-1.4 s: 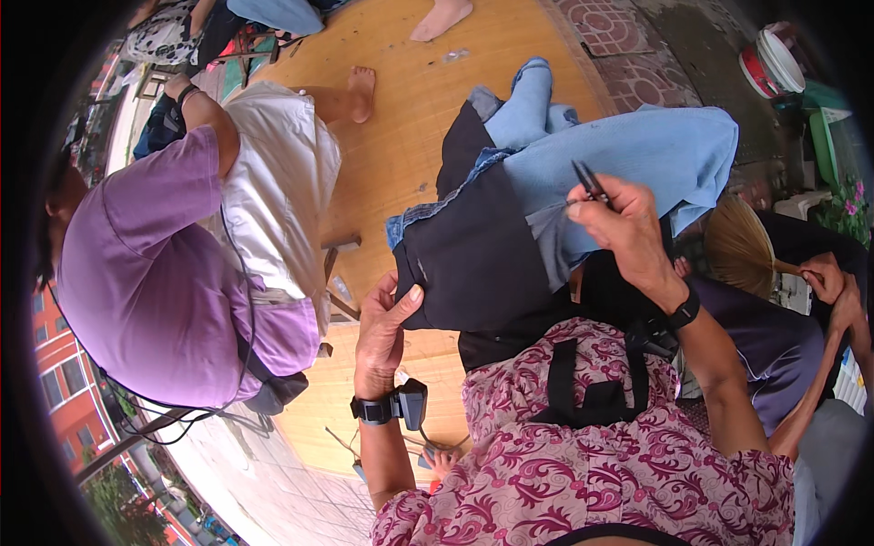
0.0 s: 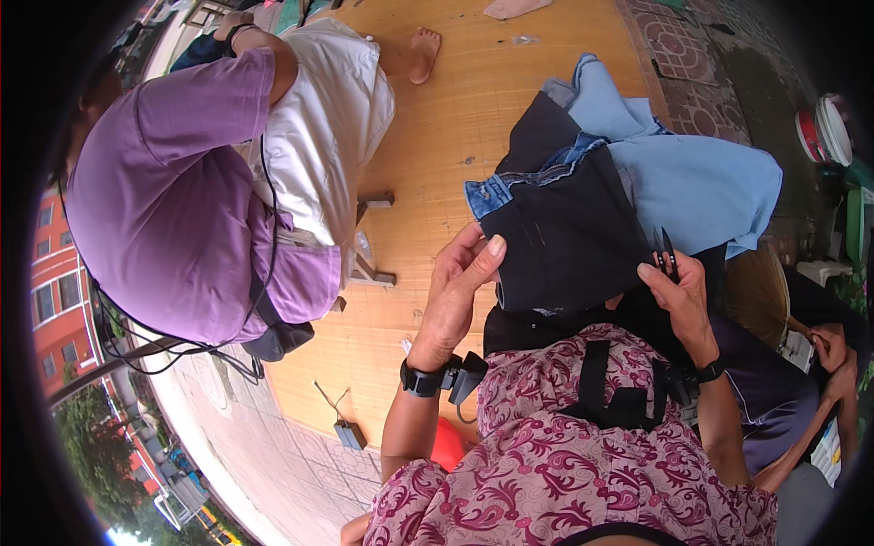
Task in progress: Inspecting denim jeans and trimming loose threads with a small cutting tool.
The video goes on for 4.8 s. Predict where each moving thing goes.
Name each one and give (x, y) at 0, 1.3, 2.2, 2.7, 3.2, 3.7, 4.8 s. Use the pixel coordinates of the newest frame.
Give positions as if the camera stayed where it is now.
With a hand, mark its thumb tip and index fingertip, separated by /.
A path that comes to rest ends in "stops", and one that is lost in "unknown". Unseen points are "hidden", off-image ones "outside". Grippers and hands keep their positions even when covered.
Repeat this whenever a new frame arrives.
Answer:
inside-out blue jeans with black waistband: (601, 205) (624, 194) (654, 185) (654, 192) (655, 196) (654, 189) (655, 198)
small black thread snips: (666, 257) (623, 240) (643, 223) (629, 222) (622, 220) (635, 217) (625, 240)
left hand: (500, 239)/(509, 222) (524, 191)/(541, 187) (610, 197)/(618, 193) (593, 205)/(595, 188) (587, 203)/(589, 190) (586, 203)/(585, 189) (561, 195)/(572, 214)
right hand: (644, 264)/(654, 277) (583, 220)/(586, 219) (625, 213)/(633, 202) (614, 214)/(623, 206) (609, 217)/(622, 207) (624, 209)/(627, 204) (604, 239)/(621, 222)

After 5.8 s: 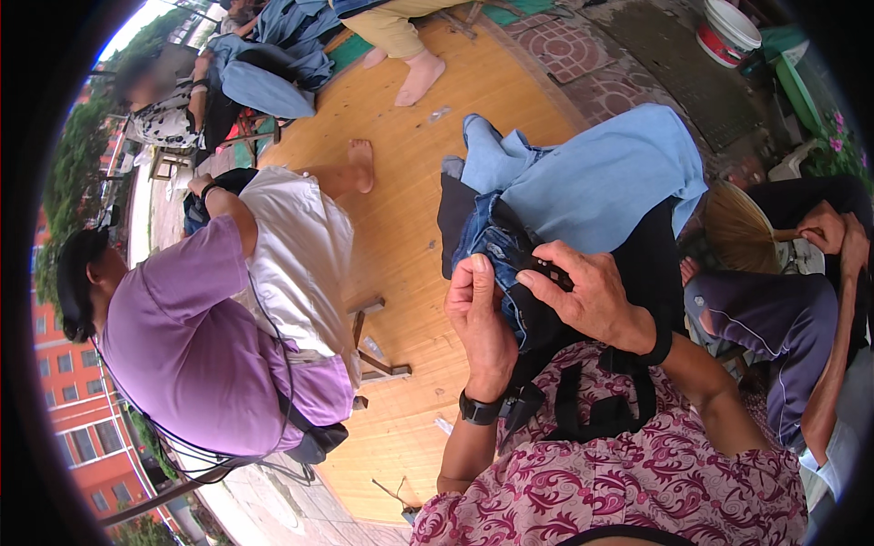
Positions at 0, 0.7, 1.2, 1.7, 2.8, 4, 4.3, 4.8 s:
inside-out blue jeans with black waistband: (553, 221) (552, 217) (554, 217) (555, 218) (554, 212) (520, 248) (519, 250) (513, 253)
small black thread snips: (544, 269) (544, 261) (553, 260) (553, 262) (586, 249) hidden hidden hidden
left hand: (479, 256)/(494, 270) (492, 253)/(506, 263) (495, 253)/(507, 265) (497, 251)/(509, 263) (438, 260)/(449, 267) (425, 332)/(452, 331) (453, 339)/(456, 335) (443, 321)/(443, 317)
right hand: (524, 276)/(539, 255) (527, 264)/(540, 252) (534, 260)/(542, 252) (534, 269)/(546, 253) (560, 239)/(565, 240) (568, 235)/(569, 248) (569, 234)/(572, 249) (556, 245)/(562, 247)

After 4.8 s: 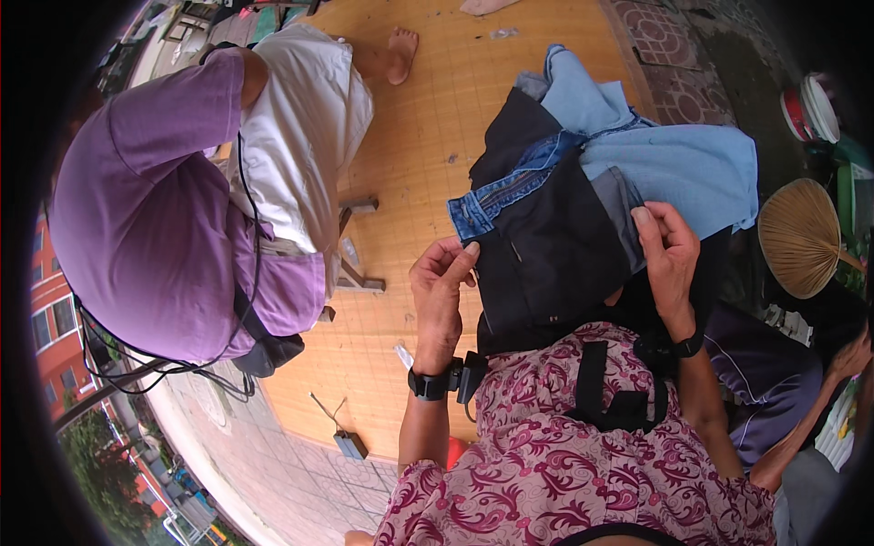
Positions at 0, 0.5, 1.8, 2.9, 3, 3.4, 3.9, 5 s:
inside-out blue jeans with black waistband: (584, 198) (590, 191) (613, 181) (610, 195) (611, 198) (633, 202) (614, 200) (631, 176)
small black thread snips: hidden (519, 241) (557, 227) (640, 267) (637, 269) (687, 269) (697, 253) (752, 241)
left hand: (472, 245)/(471, 240) (481, 249)/(482, 242) (515, 228)/(517, 216) (541, 319)/(530, 289) (548, 319)/(539, 298) (542, 339)/(533, 326) (545, 342)/(533, 320) (513, 265)/(500, 233)
right hand: (637, 210)/(635, 214) (509, 255)/(521, 228) (533, 226)/(555, 209) (623, 270)/(630, 241) (617, 276)/(626, 244) (662, 263)/(668, 256) (686, 247)/(689, 250) (730, 229)/(738, 208)

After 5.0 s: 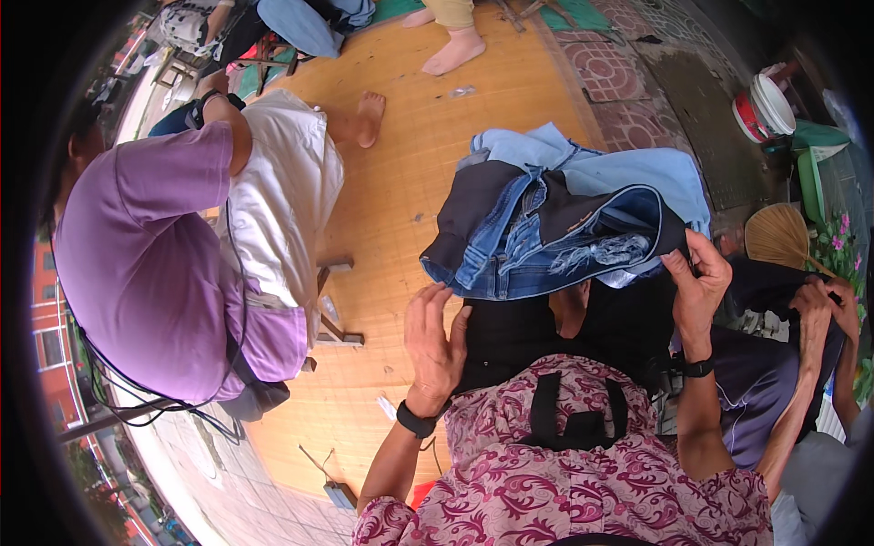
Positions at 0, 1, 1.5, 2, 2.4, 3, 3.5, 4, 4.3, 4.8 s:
inside-out blue jeans with black waistband: (560, 218) (593, 153) (655, 299) (567, 195) (569, 194) (674, 107) (568, 207) (616, 201) (557, 245) (563, 251)
small black thread snips: (687, 254) (779, 174) (735, 219) (695, 254) (715, 246) (713, 258) (711, 266) (809, 266) (697, 361) (684, 256)
left hand: (466, 311)/(450, 283) (345, 115)/(350, 78) (89, 173)/(114, 114) (429, 214)/(433, 220) (399, 196)/(395, 216) unknown
right hand: (662, 248)/(669, 227) (761, 162)/(763, 148) (852, 235)/(850, 223) (694, 235)/(688, 250) (692, 240)/(695, 251) (846, 277)/(845, 278) (697, 256)/(700, 251) (787, 262)/(790, 263) (691, 375)/(691, 369) (673, 258)/(677, 261)

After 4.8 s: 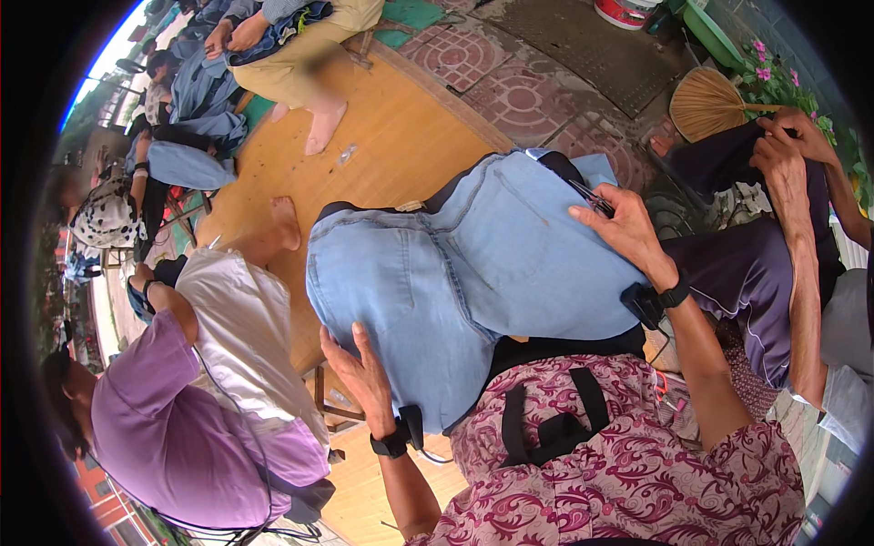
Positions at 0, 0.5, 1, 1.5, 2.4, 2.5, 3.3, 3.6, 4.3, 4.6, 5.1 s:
inside-out blue jeans with black waistband: (464, 273) (466, 277) (473, 284) (471, 273) (474, 268) (475, 266) (455, 283) (454, 292) (467, 282) (464, 285) (472, 288)
small black thread snips: (594, 201) (625, 290) (595, 275) (585, 248) (594, 206) (594, 206) (545, 278) (560, 274) (584, 267) (571, 283) (571, 296)
left hand: (358, 329)/(332, 328) (339, 389)/(338, 396) (544, 280)/(527, 288) (524, 279)/(527, 262) (510, 305)/(515, 301) (512, 309)/(516, 306) (511, 307)/(510, 300) (514, 311)/(515, 305) (552, 298)/(554, 280) (525, 304)/(524, 297) (517, 309)/(512, 308)
right hand: (580, 211)/(591, 209) (599, 290)/(613, 286) (579, 281)/(578, 294) (563, 259)/(563, 260) (568, 228)/(566, 225) (572, 219)/(569, 216) (531, 294)/(548, 301) (542, 291)/(548, 293) (563, 281)/(565, 283) (582, 261)/(555, 297) (584, 285)/(577, 322)

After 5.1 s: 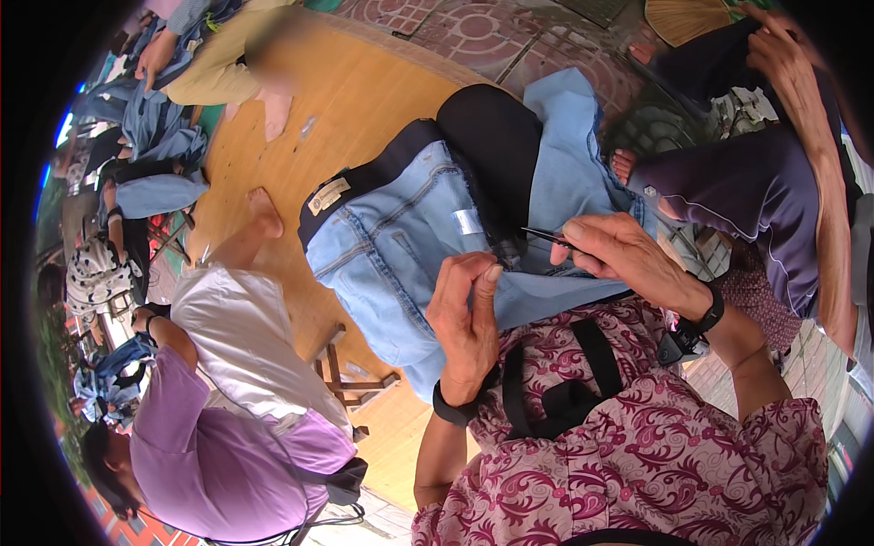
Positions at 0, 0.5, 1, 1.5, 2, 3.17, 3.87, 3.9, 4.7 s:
inside-out blue jeans with black waistband: (437, 248) (438, 254) (427, 256) (429, 255) (461, 260) (409, 275) (436, 250) (438, 249) (471, 203)
small black thread snips: (557, 240) (552, 272) (537, 262) (539, 261) (586, 248) (710, 130) (439, 186) (441, 190) (418, 215)
left hand: (495, 263)/(489, 263) (493, 261)/(491, 264) (489, 256)/(485, 261) (493, 252)/(489, 259) (413, 288)/(412, 285) (324, 354)/(321, 347) (349, 196)/(323, 187) (350, 190)/(324, 181) (346, 246)/(353, 244)
right hand: (570, 226)/(571, 268) (553, 287)/(558, 265) (539, 271)/(562, 264) (540, 269)/(563, 263) (552, 249)/(560, 246) (672, 131)/(673, 122) (433, 198)/(450, 208) (428, 205)/(447, 213) (413, 244)/(411, 232)

